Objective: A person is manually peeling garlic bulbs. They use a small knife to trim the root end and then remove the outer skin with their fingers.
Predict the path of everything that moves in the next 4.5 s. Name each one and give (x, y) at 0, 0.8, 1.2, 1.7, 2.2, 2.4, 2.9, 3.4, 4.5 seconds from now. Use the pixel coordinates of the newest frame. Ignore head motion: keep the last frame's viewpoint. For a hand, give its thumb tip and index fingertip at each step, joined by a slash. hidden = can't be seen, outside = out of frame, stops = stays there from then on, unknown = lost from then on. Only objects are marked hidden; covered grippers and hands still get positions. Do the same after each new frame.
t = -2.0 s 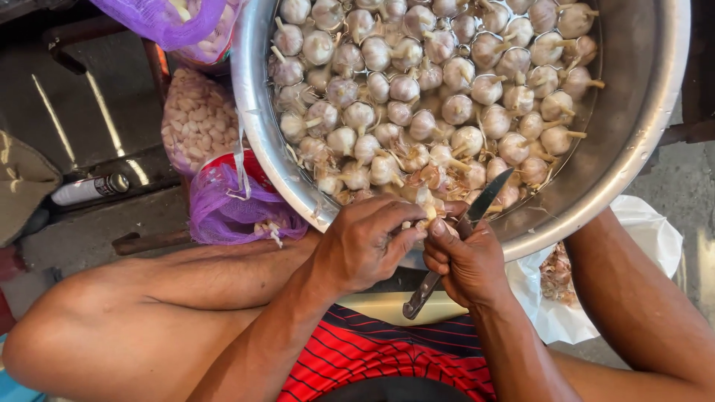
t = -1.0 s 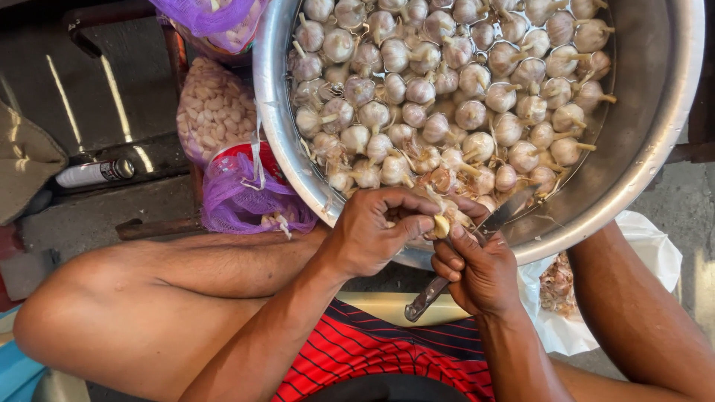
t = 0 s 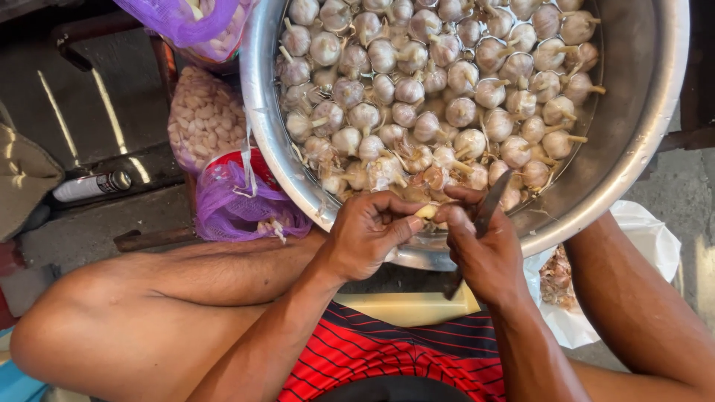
small knife with dark handle: (478, 229) (433, 237) (431, 227) (426, 229) (460, 266) (449, 245) (480, 251) (467, 252) (483, 238)
garlic clove: (427, 212) (422, 209) (426, 210) (415, 205) (356, 199) (257, 220) hidden hidden hidden
garlic bulb: hidden hidden hidden hidden (415, 218) (415, 218) (415, 218) (425, 202) (442, 217)
left hand: (420, 218)/(421, 205) (424, 224)/(411, 232) (423, 225)/(408, 235) (411, 218)/(407, 225) (351, 208)/(358, 179) (253, 226)/(261, 218) (270, 222)/(264, 218) (437, 216)/(438, 170) (437, 226)/(445, 177)
right hand: (451, 211)/(447, 191) (430, 244)/(430, 204) (433, 239)/(431, 209) (431, 222)/(419, 216) (441, 218)/(447, 182) (442, 212)/(427, 197) (479, 210)/(460, 205) (450, 230)/(449, 205) (453, 232)/(453, 196)

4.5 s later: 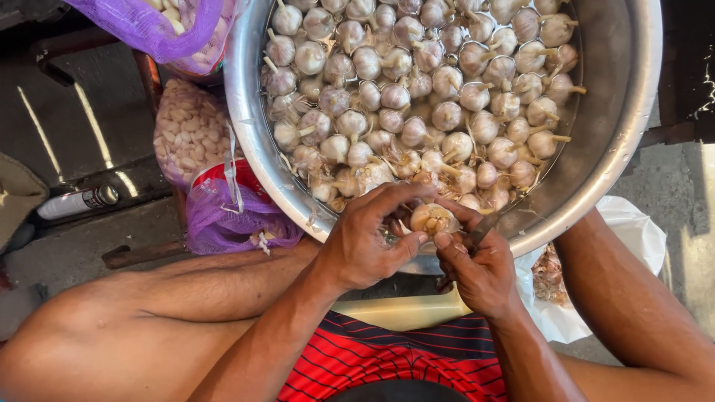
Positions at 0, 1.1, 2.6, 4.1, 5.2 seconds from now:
small knife with dark handle: (471, 241) (453, 233) (422, 226) (472, 272) (478, 239)
garlic bulb: (431, 221) (423, 224) (403, 214) (408, 227) (413, 228)
left hand: (425, 232)/(431, 184) (389, 222)/(413, 211) (401, 204)/(413, 188) (424, 243)/(420, 208) (422, 231)/(425, 214)
right hand: (442, 237)/(441, 201) (429, 238)/(424, 214) (420, 227)/(411, 204) (459, 212)/(449, 200) (436, 239)/(450, 214)

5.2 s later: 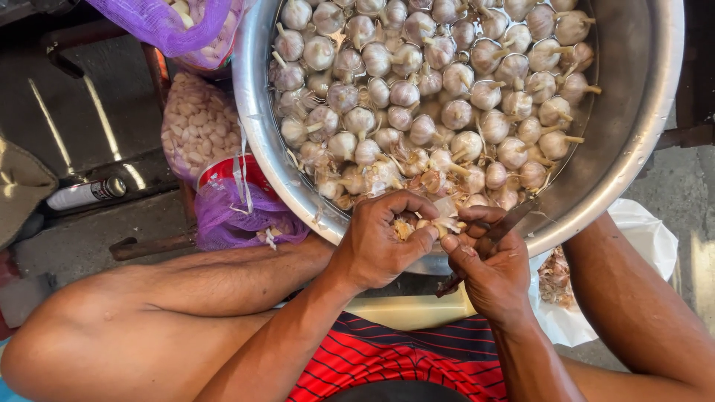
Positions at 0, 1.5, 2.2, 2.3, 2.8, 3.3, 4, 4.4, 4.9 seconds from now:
small knife with dark handle: (489, 241) (421, 235) (489, 238) (489, 240) (497, 245) (494, 249) (497, 252) (477, 256) (489, 243)
garlic bulb: (422, 228) (313, 196) (451, 218) (452, 214) (458, 223) (458, 228) (451, 239) (441, 232) (442, 231)
left hand: (433, 233)/(437, 214) (327, 202)/(329, 176) (444, 224)/(452, 225) (447, 220)/(451, 221) (424, 202)/(427, 217) (448, 233)/(448, 235) (434, 235)/(426, 244) (435, 226)/(426, 229) (430, 225)/(427, 231)
right hand: (446, 240)/(461, 215) (387, 219)/(388, 195) (454, 228)/(454, 218) (459, 226)/(454, 208) (469, 229)/(455, 211) (468, 236)/(456, 216) (454, 248)/(461, 229) (453, 230)/(449, 220) (452, 227)/(443, 222)

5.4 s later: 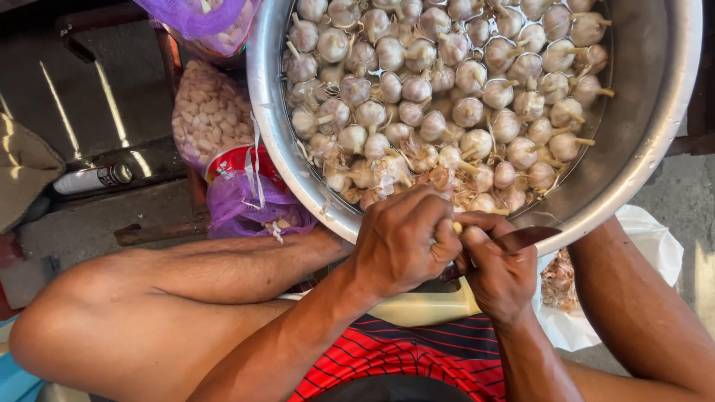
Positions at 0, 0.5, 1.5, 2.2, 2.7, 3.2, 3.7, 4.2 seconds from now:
small knife with dark handle: (503, 246) (506, 244) (498, 247) (499, 244) (509, 254) (502, 261) (532, 315) (507, 279)
garlic bulb: (457, 228) (461, 225) (459, 224) (451, 215) (459, 236) (461, 246) (485, 274) (470, 248)
left hand: (448, 216)/(445, 222) (427, 207)/(434, 211) (441, 218)/(443, 210) (448, 204)/(435, 221) (448, 232)/(449, 233) (449, 247)/(443, 243) (432, 253)/(419, 217) (383, 159)/(385, 154)
right hand: (465, 227)/(456, 220) (482, 219)/(465, 216) (464, 239)/(462, 235) (464, 232)/(459, 218) (463, 244)/(465, 230) (452, 246)/(472, 224) (483, 297)/(499, 258) (476, 258)/(473, 241)

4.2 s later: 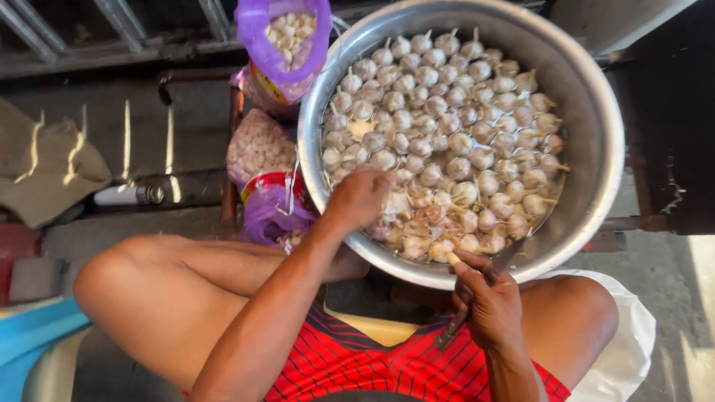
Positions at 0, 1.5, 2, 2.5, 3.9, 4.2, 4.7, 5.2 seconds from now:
small knife with dark handle: (483, 285) (484, 264) (467, 258) (459, 268) (431, 274) (462, 258) (453, 262) (455, 267)
garlic bulb: hidden (446, 240) (432, 241) (436, 243) (417, 206) (437, 215) (441, 238) (445, 243)
left hand: (392, 173)/(392, 177) (442, 248)/(448, 224) (430, 250)/(434, 232) (429, 241)/(437, 225) (420, 207)/(413, 189) (438, 221)/(437, 205) (452, 234)/(451, 218) (455, 242)/(453, 224)
right hand: (458, 265)/(457, 254) (446, 266)/(451, 230) (436, 258)/(438, 238) (433, 265)/(438, 240) (408, 259)/(420, 247) (472, 253)/(460, 216) (461, 271)/(456, 238) (462, 275)/(457, 244)

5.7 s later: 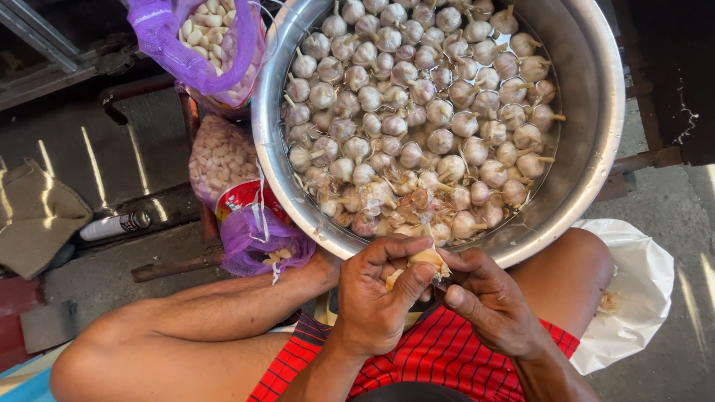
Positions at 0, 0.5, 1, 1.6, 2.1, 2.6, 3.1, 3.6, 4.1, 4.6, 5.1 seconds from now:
small knife with dark handle: (441, 283) (453, 280) (465, 275) (475, 270) (477, 270) (477, 273) (478, 272) (473, 269) (475, 265) (470, 271) (470, 270)
garlic bulb: (425, 265) (435, 271) (423, 256) (422, 250) (431, 261) (437, 261) (431, 262) (430, 267) (434, 245) (430, 255) (429, 253)
left hand: (428, 269)/(431, 246) (446, 275)/(439, 258) (423, 262)/(416, 245) (423, 270)/(421, 256) (422, 261)/(431, 248) (427, 252)/(428, 254) (419, 239)/(417, 239) (417, 253)/(409, 259) (429, 251)/(423, 241) (425, 247)/(415, 250) (419, 259)/(421, 228)
right hand: (454, 295)/(442, 265) (458, 285)/(454, 269) (468, 244)/(440, 223) (442, 260)/(437, 246) (445, 265)/(441, 252) (448, 264)/(448, 248) (445, 268)/(437, 249) (439, 265)/(439, 253) (444, 251)/(445, 243) (432, 262)/(429, 244) (439, 259)/(433, 251)

